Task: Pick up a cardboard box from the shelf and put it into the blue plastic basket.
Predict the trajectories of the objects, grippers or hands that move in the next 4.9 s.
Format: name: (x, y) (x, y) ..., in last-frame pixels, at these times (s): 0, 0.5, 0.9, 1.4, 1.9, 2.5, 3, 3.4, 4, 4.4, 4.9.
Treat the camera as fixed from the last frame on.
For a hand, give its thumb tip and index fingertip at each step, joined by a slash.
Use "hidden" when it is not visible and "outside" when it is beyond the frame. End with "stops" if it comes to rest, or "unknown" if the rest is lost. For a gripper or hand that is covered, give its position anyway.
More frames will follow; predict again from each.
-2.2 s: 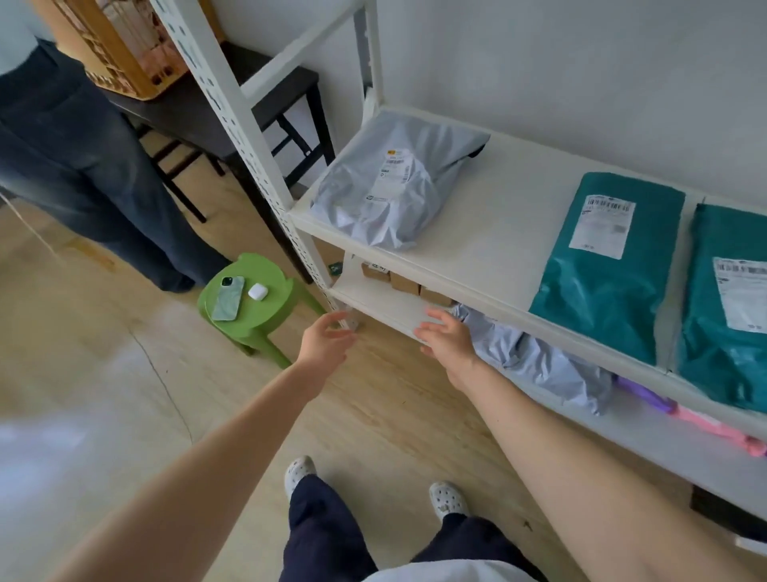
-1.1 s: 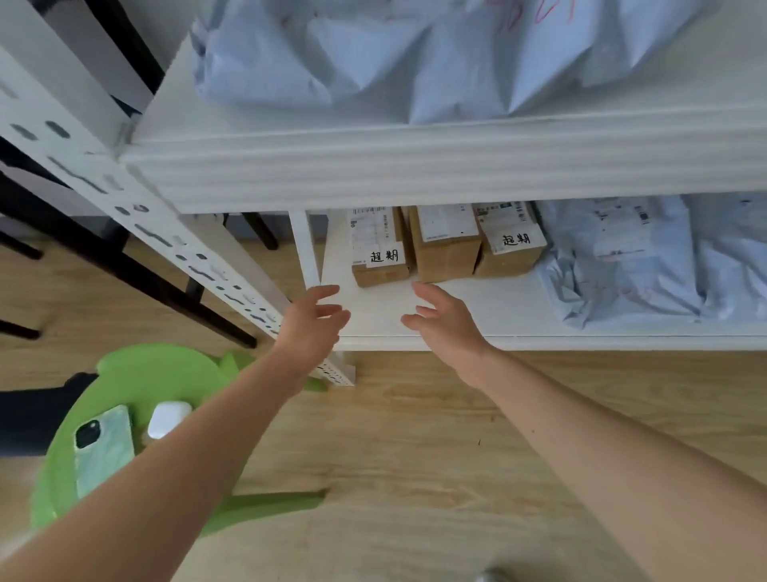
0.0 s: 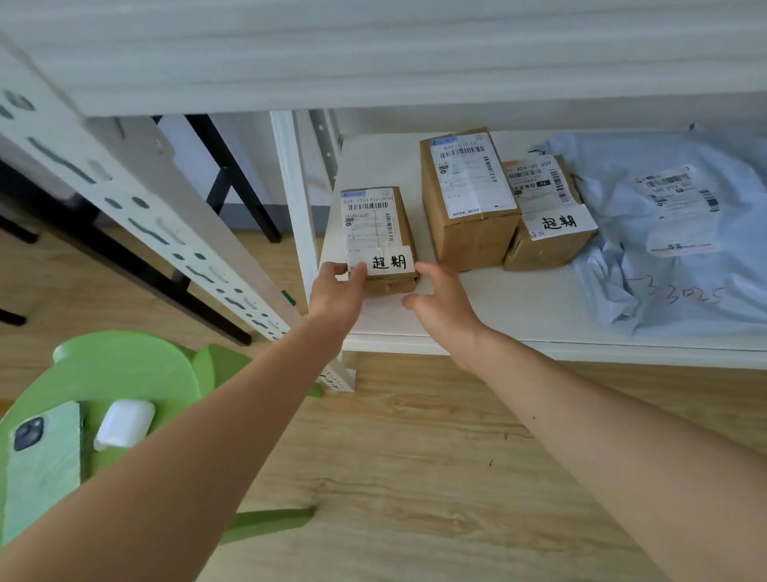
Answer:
small cardboard box with blue-marked label and handwritten sticker: (376, 239) (372, 312) (387, 354) hidden hidden hidden hidden hidden hidden hidden hidden
left hand: (359, 260)/(350, 266) (367, 362)/(343, 333) (383, 450)/(343, 364) outside/(347, 423) unknown
right hand: (406, 295)/(412, 261) (420, 335)/(419, 325) (452, 362)/(438, 347) (634, 539)/(589, 451) unknown

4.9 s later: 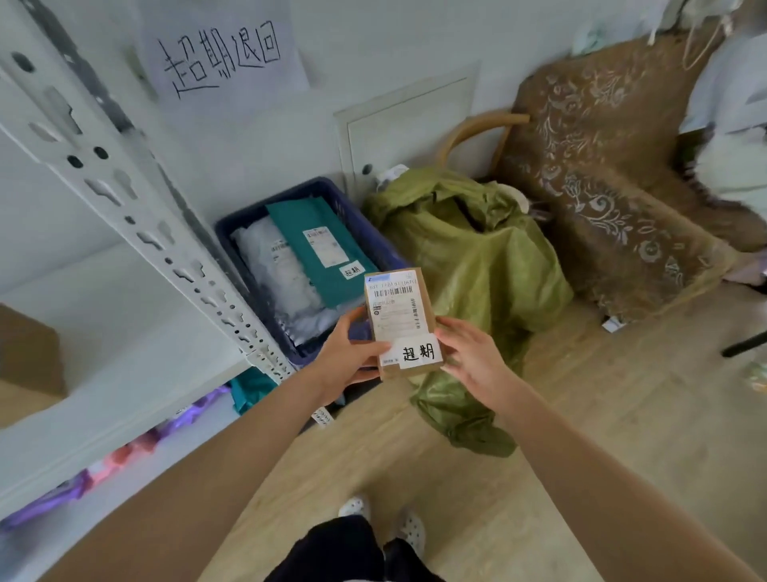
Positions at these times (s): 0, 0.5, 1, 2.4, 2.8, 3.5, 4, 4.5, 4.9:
small cardboard box with blue-marked label and handwritten sticker: (403, 322) (376, 248) (355, 219) (356, 299) (357, 316) (360, 328) stops
left hand: (391, 347)/(374, 310) (376, 271)/(346, 251) (348, 228)/(325, 225) (330, 308)/(327, 306) (333, 324)/(330, 327) (341, 335)/(334, 338) (342, 345)/(337, 342) (345, 351)/(340, 349) (346, 345)/(341, 342)
right hand: (432, 332)/(431, 320) (412, 267)/(412, 264) (388, 230)/(388, 222) (375, 284)/(369, 282) (374, 298)/(373, 297) (374, 310)/(374, 310) (374, 315)/(374, 313) (382, 321)/(379, 323) (379, 319)/(382, 321)

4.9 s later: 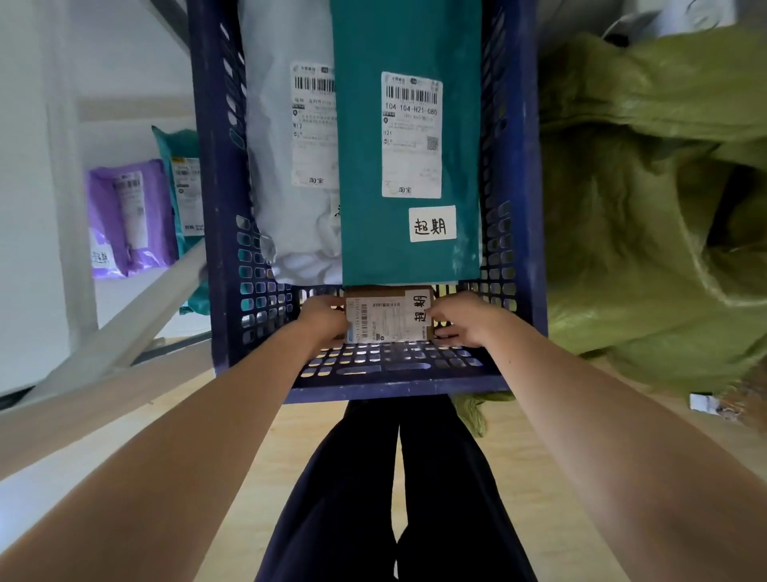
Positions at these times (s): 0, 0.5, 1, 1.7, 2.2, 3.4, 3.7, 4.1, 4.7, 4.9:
left hand: (350, 330)/(349, 309) (338, 332)/(349, 304) (310, 496)/(310, 433) outside outside outside outside outside outside outside
right hand: (425, 315)/(429, 309) (447, 316)/(436, 309) (451, 444)/(434, 412) outside outside outside outside outside outside outside

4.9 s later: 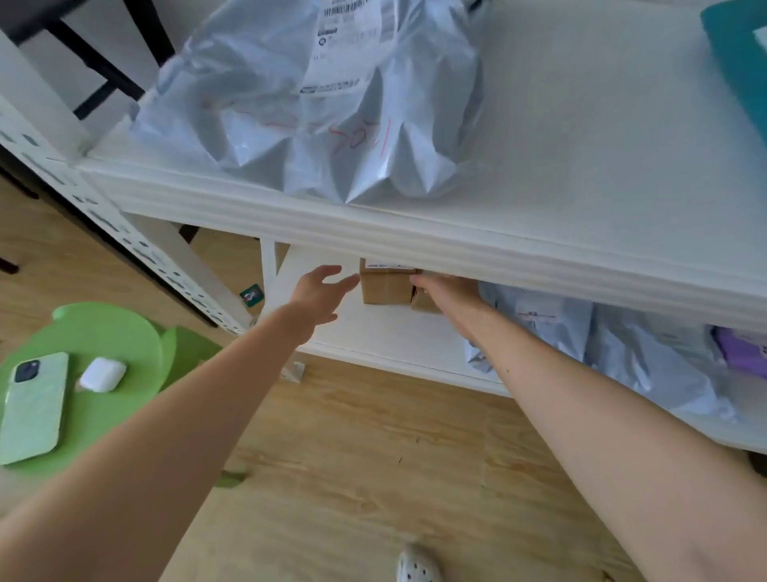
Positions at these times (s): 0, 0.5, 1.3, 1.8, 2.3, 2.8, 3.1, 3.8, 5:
taller cardboard box with white shipping label: (387, 282) (384, 264) (370, 292) (363, 345) (348, 407) (332, 356) (322, 295) (330, 273) (334, 265)
small cardboard box with red-marked label and handwritten sticker: (425, 299) (425, 299) (425, 299) (425, 299) (425, 299) (425, 299) (425, 299) (425, 299) (438, 283)
left hand: (358, 276)/(343, 267) (377, 270)/(360, 258) (356, 313)/(347, 306) (355, 405)/(340, 373) (335, 486)/(321, 449) (318, 431)/(305, 386) (304, 327)/(294, 309) (312, 272)/(283, 252) (430, 279)/(423, 276)
right hand: (410, 274)/(415, 271) (406, 272)/(406, 255) (389, 312)/(398, 284) (380, 394)/(387, 358) (361, 490)/(375, 440) (341, 419)/(357, 383) (329, 328)/(349, 291) (359, 265)/(369, 246) (454, 289)/(450, 272)

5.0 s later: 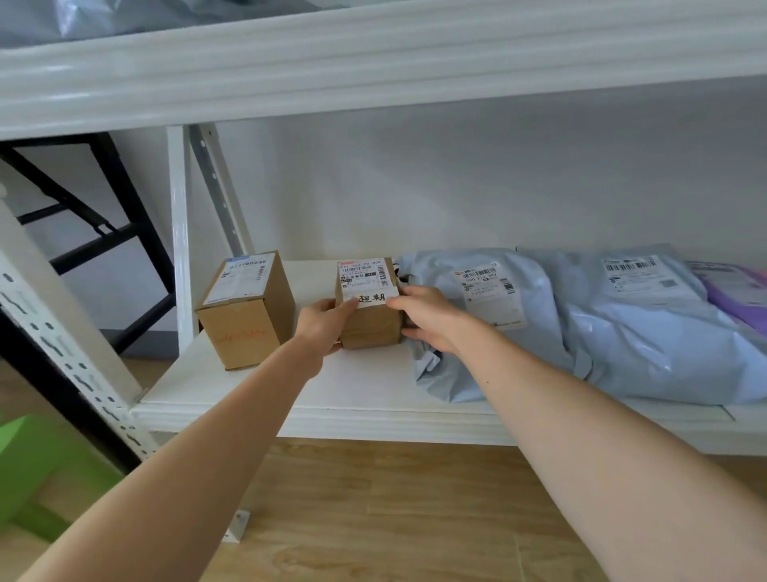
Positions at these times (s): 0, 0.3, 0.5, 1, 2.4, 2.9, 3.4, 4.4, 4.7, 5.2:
small cardboard box with red-marked label and handwritten sticker: (368, 301) (361, 284) (356, 287) (401, 319) hidden hidden hidden hidden hidden outside
left hand: (356, 297)/(351, 301) (348, 297)/(333, 294) (340, 311)/(323, 301) (392, 383)/(349, 342) unknown
right hand: (386, 304)/(381, 291) (384, 299)/(382, 280) (382, 312)/(382, 284) (439, 386)/(442, 313) unknown

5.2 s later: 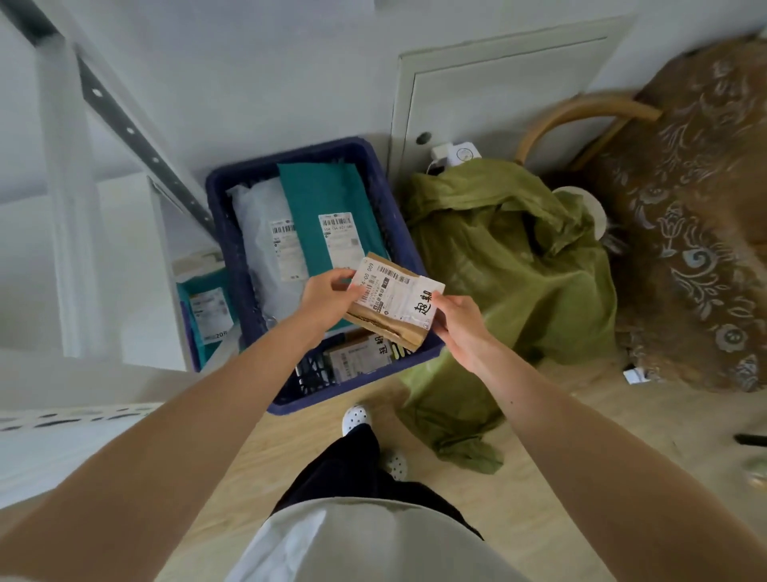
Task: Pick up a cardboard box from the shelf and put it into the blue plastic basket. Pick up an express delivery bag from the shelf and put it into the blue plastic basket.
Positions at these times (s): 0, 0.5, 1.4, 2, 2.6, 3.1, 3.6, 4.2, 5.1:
small cardboard box with red-marked label and handwritten sticker: (393, 301) (363, 305) (359, 343) (360, 348) (361, 349) (353, 352) (353, 352) hidden hidden
left hand: (365, 287)/(363, 274) (337, 309)/(327, 303) (339, 355)/(330, 344) (341, 363)/(325, 342) (336, 368)/(325, 346) (320, 366)/(314, 340) (267, 428)/(261, 386) outside outside
right hand: (431, 297)/(419, 306) (386, 305)/(391, 288) (382, 336)/(378, 323) (387, 344)/(382, 327) (394, 345)/(384, 327) (391, 338)/(380, 316) (349, 368)/(337, 340) outside outside

